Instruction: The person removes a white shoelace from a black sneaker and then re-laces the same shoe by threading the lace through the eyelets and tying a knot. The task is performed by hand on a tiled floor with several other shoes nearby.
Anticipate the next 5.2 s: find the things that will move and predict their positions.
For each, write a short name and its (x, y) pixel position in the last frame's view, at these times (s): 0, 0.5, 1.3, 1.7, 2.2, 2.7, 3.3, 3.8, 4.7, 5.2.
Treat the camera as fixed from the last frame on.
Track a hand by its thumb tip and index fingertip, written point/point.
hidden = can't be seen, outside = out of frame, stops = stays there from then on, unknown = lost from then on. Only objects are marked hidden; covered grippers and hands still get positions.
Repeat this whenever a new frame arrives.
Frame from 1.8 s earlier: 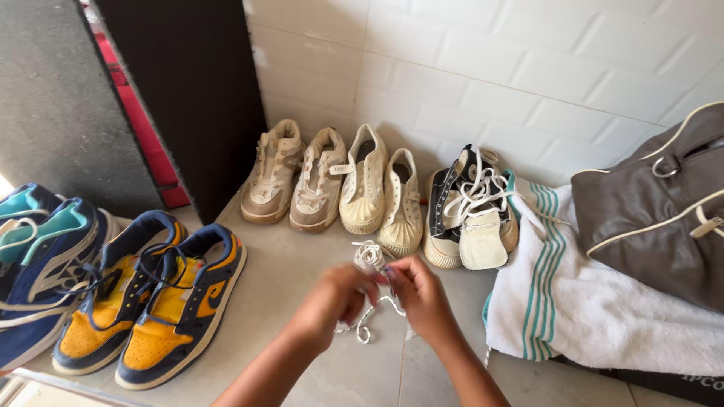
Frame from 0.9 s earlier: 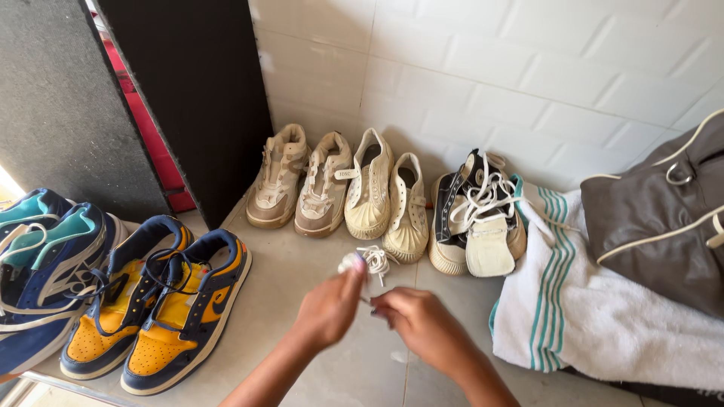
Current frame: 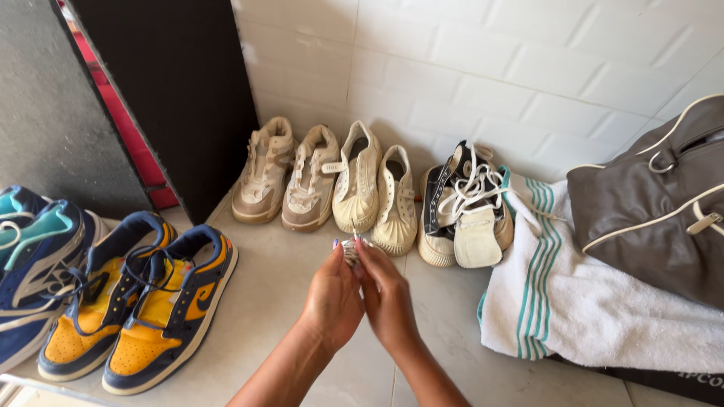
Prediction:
speckled white shoelace bundle: (352, 251) (345, 235) (284, 207) (274, 217) (261, 230) stops
flat white shoelace: (25, 313) (25, 313) (25, 313) (25, 313) (82, 258) (124, 254) (425, 311) (380, 250) (418, 279) (418, 279)
flat white shoelace: (9, 234) (9, 234) (9, 234) (9, 234) (9, 234) (9, 234) hidden hidden (356, 319) (398, 337)
left hand: (336, 244)/(370, 241) (351, 253)/(331, 217) (227, 239)/(241, 241) (75, 269)/(79, 270) (16, 265)/outside (131, 242)/(126, 235) (356, 328)/(353, 324) (16, 220)/outside (342, 286)/(348, 249) (300, 352)/(293, 343)
right hand: (363, 272)/(360, 241) (358, 229)/(356, 217) (292, 202)/(291, 197) (217, 218)/(212, 206) (14, 245)/outside (106, 199)/(82, 221) (472, 261)/(462, 245) (386, 260)/(382, 245) (375, 311)/(371, 305) (570, 337)/(561, 315)

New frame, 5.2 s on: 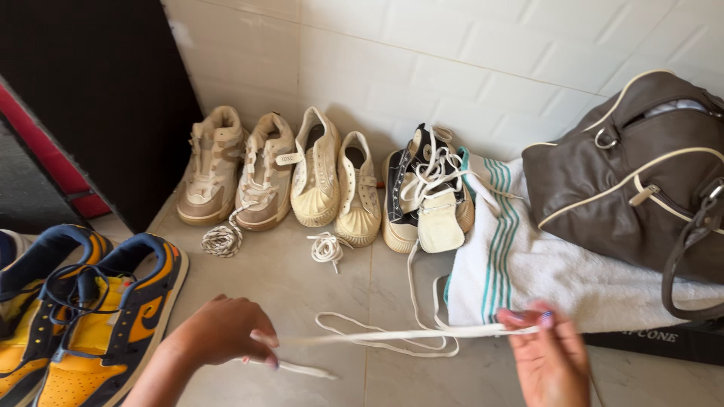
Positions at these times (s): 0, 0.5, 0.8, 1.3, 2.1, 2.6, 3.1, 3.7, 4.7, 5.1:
flat white shoelace: (419, 333) (433, 338) (431, 329) (419, 317) (391, 316) (388, 335) (441, 334) (390, 357) (356, 304) (334, 293)
flat white shoelace: (379, 336) (325, 345) (327, 333) (299, 330) (299, 330) (299, 330) (372, 337) (354, 346) (354, 301) (328, 285)
left hand: (279, 358)/(271, 350) (429, 282)/(410, 271) (398, 277)/(394, 273) (361, 310)/(387, 315) (389, 302)/(392, 299) (351, 313)/(346, 285) (362, 310)/(366, 300) (339, 295)/(349, 280) (334, 266)/(352, 290) (314, 270)/(339, 283)
right hand: (542, 319)/(534, 298) (489, 317)/(483, 286) (506, 305)/(502, 285) (375, 334)/(371, 316) (391, 282)/(372, 282) (371, 271)/(358, 274) (482, 310)/(475, 299) (359, 290)/(353, 276) (370, 248)/(371, 240) (359, 266)/(351, 260)

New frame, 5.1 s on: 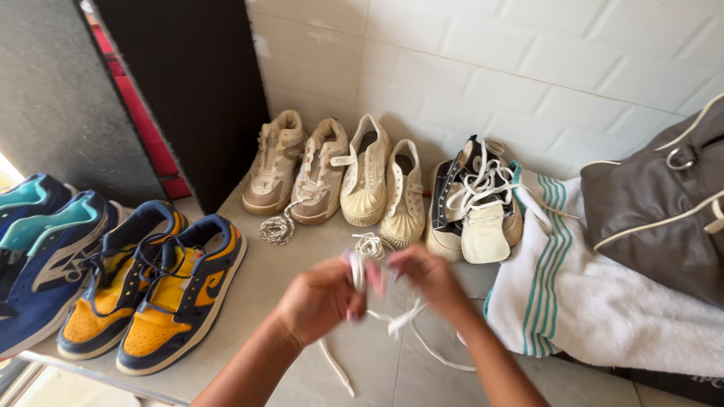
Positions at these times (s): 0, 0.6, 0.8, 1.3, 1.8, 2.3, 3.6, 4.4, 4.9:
flat white shoelace: (368, 288) (380, 299) (361, 260) (370, 289) (278, 293) outside outside stops
flat white shoelace: (362, 283) (376, 301) (361, 260) (370, 289) (281, 292) (2, 272) outside stops
navy shoelaces: (136, 263) (136, 263) (136, 263) (136, 263) (136, 263) (136, 263) (111, 216) (23, 42) (203, 197)
left hand: (350, 267)/(373, 283) (363, 292)/(379, 310) (348, 265)/(372, 274) (364, 282)/(376, 301) (266, 281)/(288, 292) (16, 274)/(12, 272) (10, 165)/(29, 166) outside (173, 168)/(183, 131)
right hand: (393, 271)/(386, 264) (392, 288)/(383, 277) (397, 300)/(374, 280) (390, 299)/(371, 288) (304, 282)/(289, 268) (30, 265)/(25, 254) (131, 200)/(140, 207) outside (200, 152)/(200, 167)

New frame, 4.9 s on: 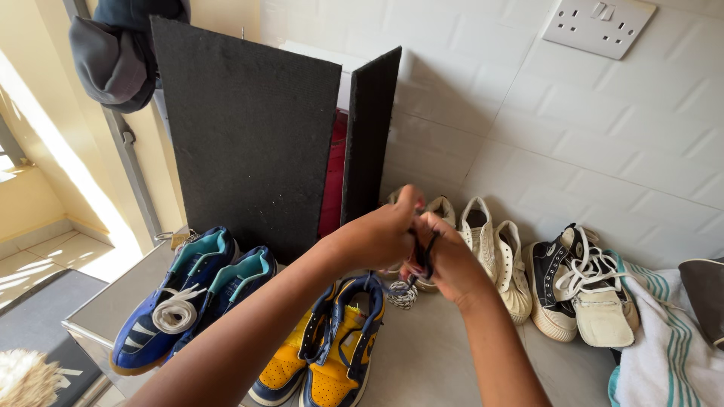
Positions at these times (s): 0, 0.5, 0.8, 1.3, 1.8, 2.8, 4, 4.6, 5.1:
navy shoelaces: (419, 258) (411, 290) (405, 286) (357, 308) (321, 289) (318, 317) hidden hidden hidden
black high-top sneaker: (551, 285) (551, 285) (551, 285) (551, 285) (551, 285) (551, 285) (551, 285) (543, 294) (565, 281)
black high-top sneaker: (598, 292) (598, 292) (598, 292) (598, 292) (598, 292) (598, 292) (598, 292) (578, 295) (614, 295)
left hand: (414, 234)/(418, 205) (398, 292)/(406, 272) (383, 279)/(392, 297) (347, 293)/(360, 312) (300, 263)/(310, 274) (318, 308)/(323, 314) (373, 316)/(371, 297) (547, 280)/(540, 265) (573, 275)/(569, 276)
right hand: (420, 221)/(409, 231) (399, 287)/(394, 264) (406, 281)/(391, 266) (363, 291)/(361, 287) (337, 297)/(333, 288) (327, 325)/(321, 313) (451, 321)/(448, 310) (559, 275)/(569, 251) (601, 268)/(611, 260)

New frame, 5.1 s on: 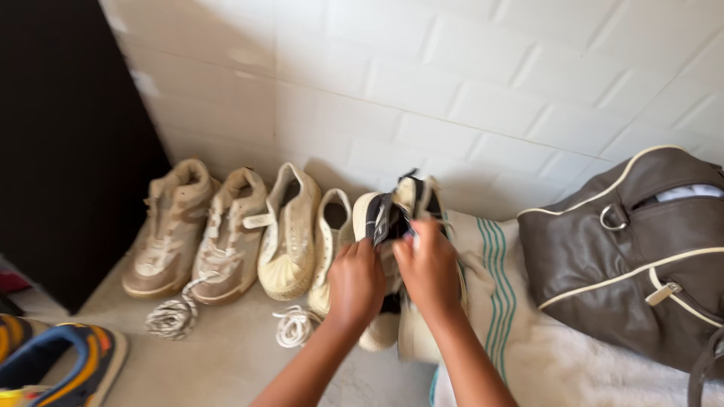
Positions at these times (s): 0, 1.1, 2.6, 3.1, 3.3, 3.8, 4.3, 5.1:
black high-top sneaker: (379, 254) outside outside outside outside outside outside outside
black high-top sneaker: (425, 266) outside (415, 344) stops
white sneaker shoelace: hidden outside (323, 368) outside outside outside outside hidden
white sneaker shoelace: hidden outside outside (446, 393) outside stops
left hand: (376, 250)/(373, 252) outside outside outside outside outside outside outside
right hand: (406, 237)/(417, 225) outside (489, 371)/(467, 345) (438, 394)/(436, 363) outside outside/(299, 401) (243, 398)/(257, 384) (265, 390)/(285, 359)

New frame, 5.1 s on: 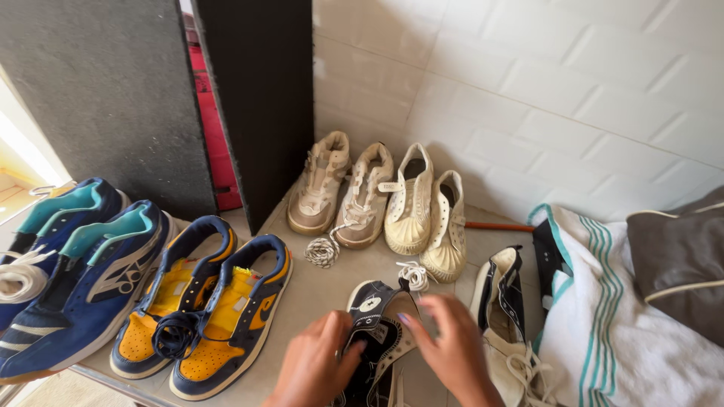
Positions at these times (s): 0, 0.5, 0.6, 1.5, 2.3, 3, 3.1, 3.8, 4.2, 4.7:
black high-top sneaker: (373, 345) (391, 364) (399, 357) (391, 325) (391, 325) (410, 328) (404, 321) (394, 308) (392, 319) (387, 364)
white sneaker shoelace: hidden hidden hidden hidden (397, 301) (448, 350) (419, 347) (459, 367) (456, 363) (393, 316)
left hand: (364, 341)/(347, 319) (390, 321)/(376, 286) (392, 324)/(387, 304) (430, 358)/(443, 338) (408, 299)/(405, 270) (404, 350)/(405, 333) (384, 365)/(389, 343) (385, 341)/(392, 334) (383, 350)/(392, 332) (393, 296)/(404, 294)
right hand: (402, 319)/(417, 299) (409, 328)/(415, 309) (419, 312)/(430, 289) (396, 372)/(404, 354) (436, 359)/(429, 357) (484, 321)/(470, 322) (439, 349)/(429, 342) (404, 344)/(407, 342) (377, 371)/(391, 329) (425, 359)/(421, 297)

